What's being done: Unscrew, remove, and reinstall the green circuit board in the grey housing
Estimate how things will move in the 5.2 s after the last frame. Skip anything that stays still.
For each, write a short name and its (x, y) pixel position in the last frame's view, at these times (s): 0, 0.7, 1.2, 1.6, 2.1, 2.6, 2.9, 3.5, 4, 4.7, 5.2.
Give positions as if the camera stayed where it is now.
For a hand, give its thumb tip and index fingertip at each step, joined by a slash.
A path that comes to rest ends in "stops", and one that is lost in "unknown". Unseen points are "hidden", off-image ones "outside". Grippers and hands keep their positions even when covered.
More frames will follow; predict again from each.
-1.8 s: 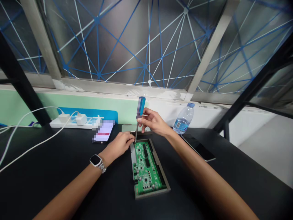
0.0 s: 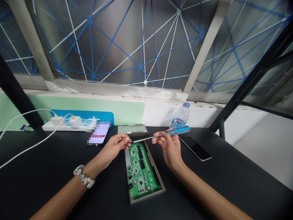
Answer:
blue-handled screwdriver: (163, 135) (165, 134) (166, 133) (167, 132) (165, 132) (166, 132) (165, 132) (166, 132) (148, 113) (148, 118) (147, 118)
small screw: (131, 142) (133, 140) (132, 138) (133, 135) (132, 138) (132, 139) (132, 139) (134, 142) hidden hidden hidden
left hand: (130, 137)/(129, 141) (131, 138)/(132, 142) (130, 138)/(130, 139) (131, 137)/(131, 138) (131, 138)/(130, 138) (132, 140)/(131, 138) (132, 141)/(131, 139) (132, 145)/(134, 145) (143, 140)/(144, 141) (143, 141)/(145, 143) (145, 141)/(143, 139)
right hand: (162, 131)/(168, 133) (163, 131)/(169, 132) (163, 132)/(168, 132) (165, 131)/(168, 131) (164, 131)/(167, 131) (164, 131)/(167, 131) (165, 131)/(167, 132) (164, 129)/(165, 130) (143, 115)/(145, 117) (144, 120)/(145, 122) (143, 122)/(145, 124)

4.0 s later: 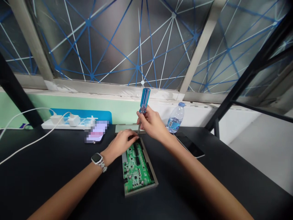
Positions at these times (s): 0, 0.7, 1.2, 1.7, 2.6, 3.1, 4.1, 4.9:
left hand: (139, 138)/(139, 139) (139, 139)/(140, 141) (141, 139)/(139, 137) (142, 134)/(144, 136) (144, 134)/(141, 135) (142, 133)/(144, 139) (143, 133)/(145, 136) (142, 134)/(145, 135)
right hand: (138, 114)/(139, 115) (139, 118)/(140, 120) (138, 120)/(140, 122) (137, 121)/(139, 121) (138, 126)/(143, 127) (140, 126)/(136, 125) (139, 126)/(137, 125) (139, 125)/(142, 126)

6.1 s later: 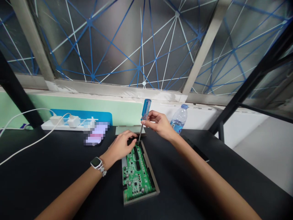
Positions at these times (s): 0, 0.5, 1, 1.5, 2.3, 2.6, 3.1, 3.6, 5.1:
blue-handled screwdriver: (143, 120) (143, 119) (144, 120) (146, 121) (157, 115) (143, 121) (139, 124) (142, 122) (142, 118)
grey housing with green circuit board: (138, 172) (138, 172) (138, 172) (141, 179) (128, 178) (125, 180) (129, 171) stops
left hand: (136, 140)/(138, 138) (133, 141)/(136, 143) (133, 141)/(135, 143) (129, 146)/(128, 147) (127, 156)/(120, 158) (120, 154)/(106, 160) (115, 147)/(110, 150) (117, 144)/(116, 146) (121, 146)/(124, 140)
right hand: (142, 122)/(148, 121) (139, 121)/(148, 121) (140, 121)/(148, 121) (142, 120)/(148, 118) (164, 105)/(164, 111) (144, 116)/(146, 116) (139, 121)/(141, 120) (144, 116)/(146, 117) (143, 114)/(145, 114)

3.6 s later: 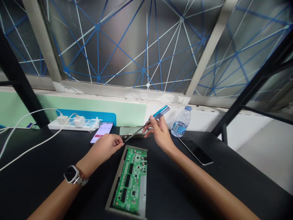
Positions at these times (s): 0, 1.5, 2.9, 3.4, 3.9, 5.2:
blue-handled screwdriver: (148, 123) (150, 119) (132, 117) (132, 117) (132, 117) (130, 119)
left hand: (123, 144)/(122, 146) (127, 146)/(130, 140) (131, 139)/(133, 139) (131, 139)/(133, 140) (133, 137)/(132, 137) (133, 135)/(129, 136)
right hand: (151, 117)/(152, 118) (150, 115)/(152, 116) (128, 114)/(132, 115) (129, 115)/(133, 116) (127, 117)/(133, 118) (126, 128)/(131, 130)

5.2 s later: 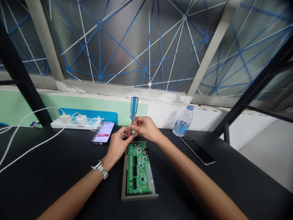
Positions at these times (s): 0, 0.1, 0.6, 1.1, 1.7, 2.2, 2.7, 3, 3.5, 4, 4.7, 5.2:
left hand: (135, 134)/(131, 135) (135, 134)/(132, 136) (134, 135)/(136, 135) (134, 135)/(132, 136) (134, 136)/(136, 135) (134, 136)/(133, 137) (134, 135)/(138, 136) (135, 136)/(132, 135) (134, 135)/(134, 136) (133, 135)/(137, 135) stops
right hand: (128, 127)/(133, 129) (127, 127)/(133, 128) (131, 127)/(128, 125) (128, 125)/(133, 127) (131, 128)/(131, 128) (129, 127)/(134, 126) (131, 128)/(131, 128) (131, 128)/(134, 128) (132, 127)/(131, 128) (130, 127)/(133, 128) (130, 123)/(132, 121) (133, 121)/(134, 118)

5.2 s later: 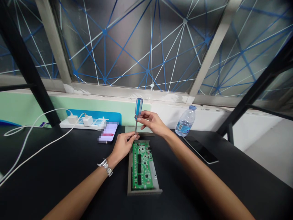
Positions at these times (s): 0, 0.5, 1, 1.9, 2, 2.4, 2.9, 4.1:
blue-handled screwdriver: (137, 119) (137, 119) (137, 118) (138, 119) (140, 117) (152, 117) (167, 137) (170, 138)
left hand: (138, 135)/(141, 135) (137, 135)/(140, 135) (135, 137)/(138, 138) (121, 143)/(122, 145) (120, 144)/(121, 145) (117, 145)/(119, 147) (138, 139)/(139, 142) (139, 137)/(139, 142)
right hand: (137, 120)/(138, 118) (135, 118)/(140, 118) (135, 119)/(140, 119) (135, 120)/(137, 119) (137, 118)/(139, 117) (150, 115)/(153, 116) (164, 134)/(169, 137) (168, 135)/(172, 138)

